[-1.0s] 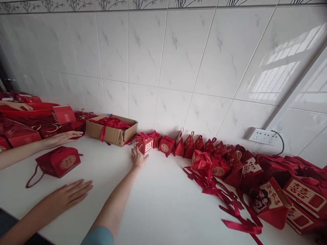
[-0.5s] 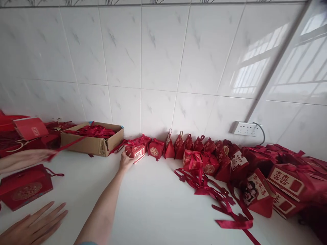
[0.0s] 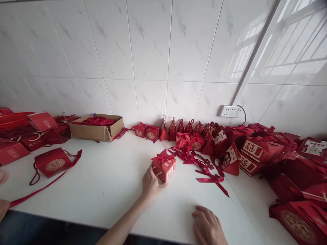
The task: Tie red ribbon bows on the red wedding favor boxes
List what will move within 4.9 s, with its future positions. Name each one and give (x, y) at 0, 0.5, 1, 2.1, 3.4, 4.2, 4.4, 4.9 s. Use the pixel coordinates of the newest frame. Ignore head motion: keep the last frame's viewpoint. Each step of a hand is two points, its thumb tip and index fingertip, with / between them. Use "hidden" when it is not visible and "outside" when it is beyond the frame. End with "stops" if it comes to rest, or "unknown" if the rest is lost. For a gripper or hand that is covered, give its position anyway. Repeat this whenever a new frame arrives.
red favor box with rope handles: (164, 167) (201, 193) (200, 198) (205, 219) (217, 226) (204, 213) (200, 213) (199, 213)
red satin ribbon: (163, 159) (203, 183) (202, 187) (206, 210) (213, 209) (201, 199) (200, 194) (199, 197)
left hand: (163, 183)/(154, 166) (190, 195)/(188, 181) (184, 188)/(181, 180) (194, 203)/(191, 208) (174, 158)/(176, 160) (194, 182)/(193, 184) (200, 194)/(205, 198) (200, 194)/(202, 200)
right hand: (197, 216)/(193, 217) (217, 201)/(213, 187) (224, 206)/(219, 194) (219, 202)/(218, 210) (269, 174)/(256, 176) (226, 194)/(223, 197) (208, 200)/(206, 201) (206, 198)/(206, 204)

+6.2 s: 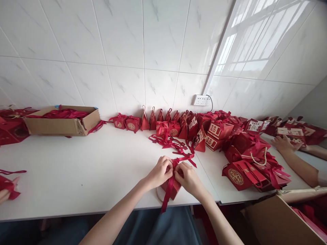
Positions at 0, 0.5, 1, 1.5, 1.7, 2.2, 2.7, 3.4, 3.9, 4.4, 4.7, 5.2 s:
red satin ribbon: (173, 170) (174, 173) (176, 176) (174, 172) (175, 170) (175, 169) (175, 170) (178, 144) (183, 145) (179, 146) (181, 151) (181, 156)
left hand: (171, 169)/(172, 171) (172, 169)/(173, 173) (173, 176)/(173, 176) (167, 157)/(168, 159) (158, 147)/(158, 152) (147, 154)/(146, 159) (153, 143)/(150, 152) (175, 138)/(176, 134) (188, 143)/(185, 145) (180, 137)/(180, 141) (184, 144)/(183, 148) (183, 153)/(188, 155)
right hand: (177, 171)/(178, 175) (176, 172)/(177, 175) (179, 176)/(182, 179) (210, 157)/(206, 164) (209, 154)/(204, 157) (211, 152)/(212, 154) (210, 151)/(209, 153) (188, 144)/(186, 141) (184, 144)/(187, 147) (190, 150)/(186, 150) (190, 157)/(186, 158) (184, 157)/(186, 156)

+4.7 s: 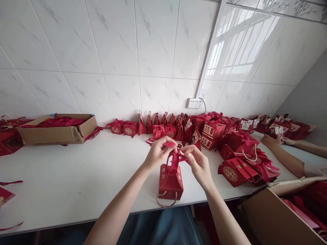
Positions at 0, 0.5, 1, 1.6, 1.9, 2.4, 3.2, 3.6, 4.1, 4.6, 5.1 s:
red satin ribbon: (175, 152) (177, 156) (180, 153) (173, 168) (173, 173) (173, 176) (173, 176) (173, 176) (172, 177) (173, 178) (171, 174)
left hand: (178, 144)/(177, 149) (178, 153)/(182, 155) (177, 150)/(178, 153) (146, 156)/(145, 158) (141, 164)/(139, 166) (155, 168)/(154, 167) (162, 170)/(156, 180) (162, 172)/(157, 174) (163, 175)/(154, 180) (161, 175)/(155, 181) (165, 179)/(164, 176)
right hand: (184, 156)/(181, 158) (179, 157)/(181, 156) (185, 148)/(186, 140) (212, 171)/(217, 176) (220, 187)/(223, 192) (202, 180)/(201, 180) (183, 180)/(190, 187) (183, 177)/(187, 182) (184, 181)/(188, 186) (188, 180)/(190, 186) (176, 169)/(173, 171)

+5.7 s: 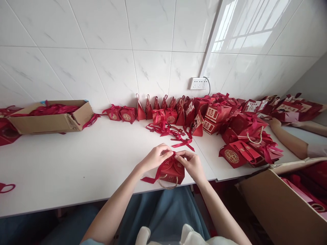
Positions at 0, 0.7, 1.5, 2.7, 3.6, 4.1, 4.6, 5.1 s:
left hand: (173, 152)/(173, 154) (172, 155)/(170, 155) (163, 155)/(162, 159) (164, 158)/(167, 161) (174, 149)/(180, 157) (173, 151)/(176, 151) (171, 159)/(169, 163) (172, 155)/(170, 161)

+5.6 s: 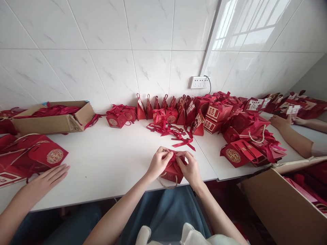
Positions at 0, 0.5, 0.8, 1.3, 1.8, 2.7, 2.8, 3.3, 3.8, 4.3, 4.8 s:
left hand: (172, 152)/(171, 162) (171, 150)/(169, 160) (168, 150)/(165, 160) (166, 156)/(167, 160) (167, 159)/(169, 161) (164, 157)/(163, 163) (163, 157)/(163, 163) (167, 157)/(165, 162) (165, 162)/(163, 165) (166, 162)/(173, 161) (165, 162)/(176, 156)
right hand: (178, 157)/(176, 158) (179, 158)/(175, 161) (181, 159)/(178, 160) (189, 166)/(180, 166) (179, 161)/(187, 175) (185, 159)/(189, 167) (185, 159)/(190, 167) (180, 149)/(183, 155) (168, 153)/(169, 156) (185, 157)/(188, 169) (179, 142)/(180, 144)

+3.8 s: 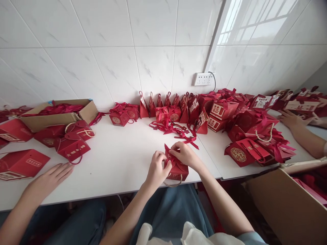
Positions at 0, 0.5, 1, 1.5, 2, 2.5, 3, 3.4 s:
left hand: (168, 160)/(166, 163) (169, 160)/(176, 159) (168, 160)/(179, 155) (169, 160)/(179, 154) (169, 161)/(179, 154) (169, 159)/(175, 150) (168, 157)/(165, 165) (167, 156)/(163, 164)
right hand: (171, 151)/(172, 154) (188, 155)/(191, 167) (182, 140)/(183, 142) (183, 161)/(186, 165) (182, 158)/(188, 163) (189, 153)/(190, 157) (185, 154)/(192, 165) (188, 155)/(191, 165)

